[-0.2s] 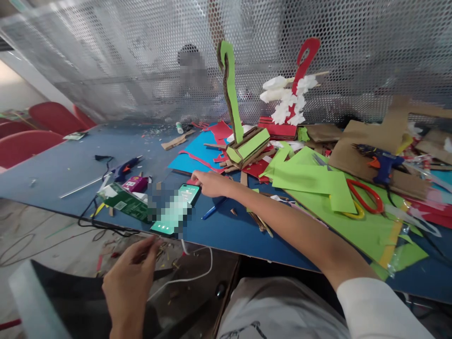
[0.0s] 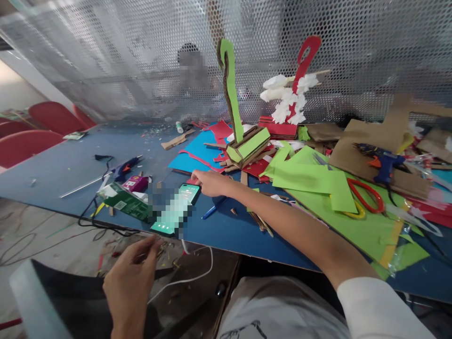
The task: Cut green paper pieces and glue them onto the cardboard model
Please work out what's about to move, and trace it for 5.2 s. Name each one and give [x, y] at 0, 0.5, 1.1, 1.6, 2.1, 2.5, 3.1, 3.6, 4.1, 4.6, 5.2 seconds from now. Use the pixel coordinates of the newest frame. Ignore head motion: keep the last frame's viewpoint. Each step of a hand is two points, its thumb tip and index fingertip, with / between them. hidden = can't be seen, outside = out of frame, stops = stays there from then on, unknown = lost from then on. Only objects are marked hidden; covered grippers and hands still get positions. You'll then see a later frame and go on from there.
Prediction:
white charging cable: [180, 282] [179, 281] [179, 282] [177, 286] [179, 286] [178, 288] [179, 289] [180, 286] [180, 287] [180, 292] [189, 306]

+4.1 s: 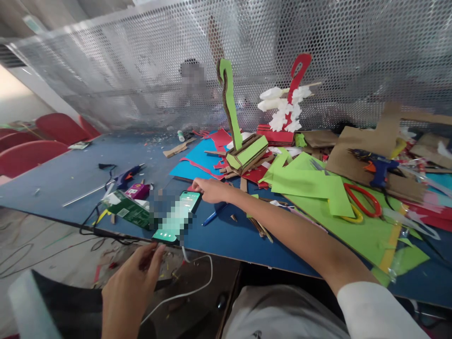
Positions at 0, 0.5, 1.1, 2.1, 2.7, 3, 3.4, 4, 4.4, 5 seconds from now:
white charging cable: [179, 297] [180, 302] [188, 317] [186, 314] [188, 315] [188, 315] [189, 315] [162, 273] stops
left hand: [161, 248]/[157, 250] [154, 253]/[153, 257] [161, 251]/[159, 249] [163, 246]/[158, 252] [157, 250]/[159, 250] [157, 252]/[157, 250] [154, 249]/[146, 251] [306, 235]/[301, 232] [295, 205]/[289, 192] [273, 196]/[282, 192]
right hand: [206, 199]/[195, 192] [205, 199]/[194, 193] [205, 198]/[194, 192] [207, 199]/[195, 193] [207, 198]/[196, 193] [208, 198]/[195, 192] [207, 199]/[196, 192] [275, 169]/[261, 169] [310, 194]/[297, 191] [315, 201]/[301, 193]

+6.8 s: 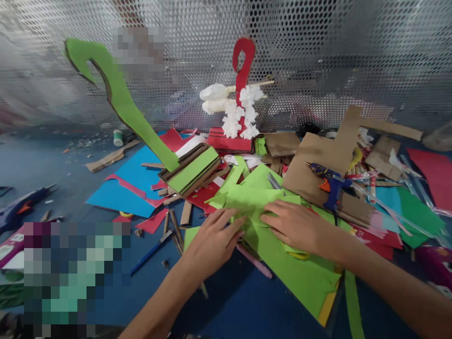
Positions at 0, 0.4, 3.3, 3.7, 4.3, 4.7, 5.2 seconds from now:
L-shaped green paper piece: [256, 202] [256, 202] [256, 202] [256, 202] [264, 205] [252, 209] [249, 215]
left hand: [239, 231]/[245, 221] [252, 244]/[262, 224] [258, 245]/[263, 221] [255, 242]/[260, 219] [252, 242]/[258, 223] [252, 242]/[256, 225] [241, 240]/[253, 231]
right hand: [272, 226]/[262, 224] [284, 217]/[274, 216] unknown

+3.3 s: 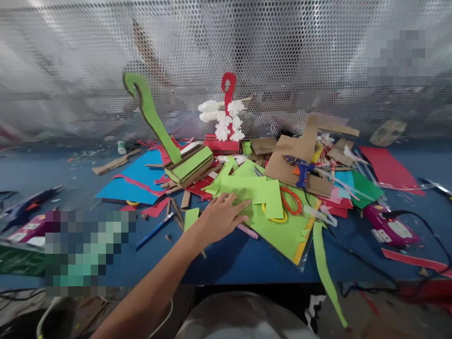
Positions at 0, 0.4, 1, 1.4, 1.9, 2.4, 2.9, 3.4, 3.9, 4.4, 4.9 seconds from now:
pink pen: [248, 231] [248, 231] [248, 231] [248, 231] [248, 231] [248, 231] [231, 226] [275, 200] [251, 195] [252, 195] [278, 183]
L-shaped green paper piece: [253, 191] [253, 191] [251, 191] [241, 194] [239, 198] [251, 190] stops
left hand: [246, 216]/[250, 200] [243, 215]/[248, 200] [241, 217]/[246, 204] [241, 217]/[245, 206] [232, 217]/[243, 211] [223, 217]/[246, 201] [221, 215]/[243, 203] [218, 207]/[238, 202] [218, 205]/[237, 203] [219, 204]/[237, 204] [222, 210]/[240, 205]

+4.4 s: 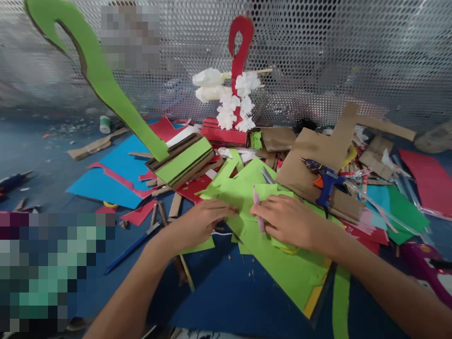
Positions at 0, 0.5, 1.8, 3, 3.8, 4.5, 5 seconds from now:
pink pen: [258, 209] [293, 195] [336, 177] [301, 173] [308, 173] [328, 162] [328, 162]
yellow-handled scissors: [285, 246] [285, 246] [327, 214] [314, 236] stops
red-handled scissors: [300, 219] [300, 220] [349, 208] [332, 227] stops
left hand: [217, 216]/[238, 217] [220, 223]/[242, 217] [222, 223]/[244, 216] [224, 227]/[243, 217] stops
right hand: [267, 222]/[258, 220] [309, 208]/[285, 190] [351, 195]/[328, 188] [312, 198]/[289, 176] [318, 183]/[306, 182] [330, 197]/[317, 154] [332, 191]/[316, 160]

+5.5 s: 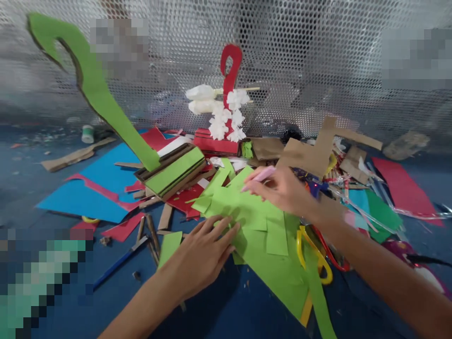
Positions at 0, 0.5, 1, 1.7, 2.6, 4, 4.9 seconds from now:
pink pen: [260, 177] [224, 197] [225, 199] [229, 200] [233, 201] [246, 200] [251, 203]
left hand: [231, 245]/[241, 226] [236, 250]/[239, 231] [236, 252]/[237, 232] [235, 252]/[237, 233] [234, 250]/[239, 228] [236, 248]/[242, 224] [245, 252]/[246, 224]
right hand: [247, 185]/[245, 191] [217, 204]/[213, 206] [217, 206]/[212, 207] [222, 207]/[216, 209] [228, 207]/[221, 208] [241, 205]/[237, 210] [248, 208]/[241, 211]

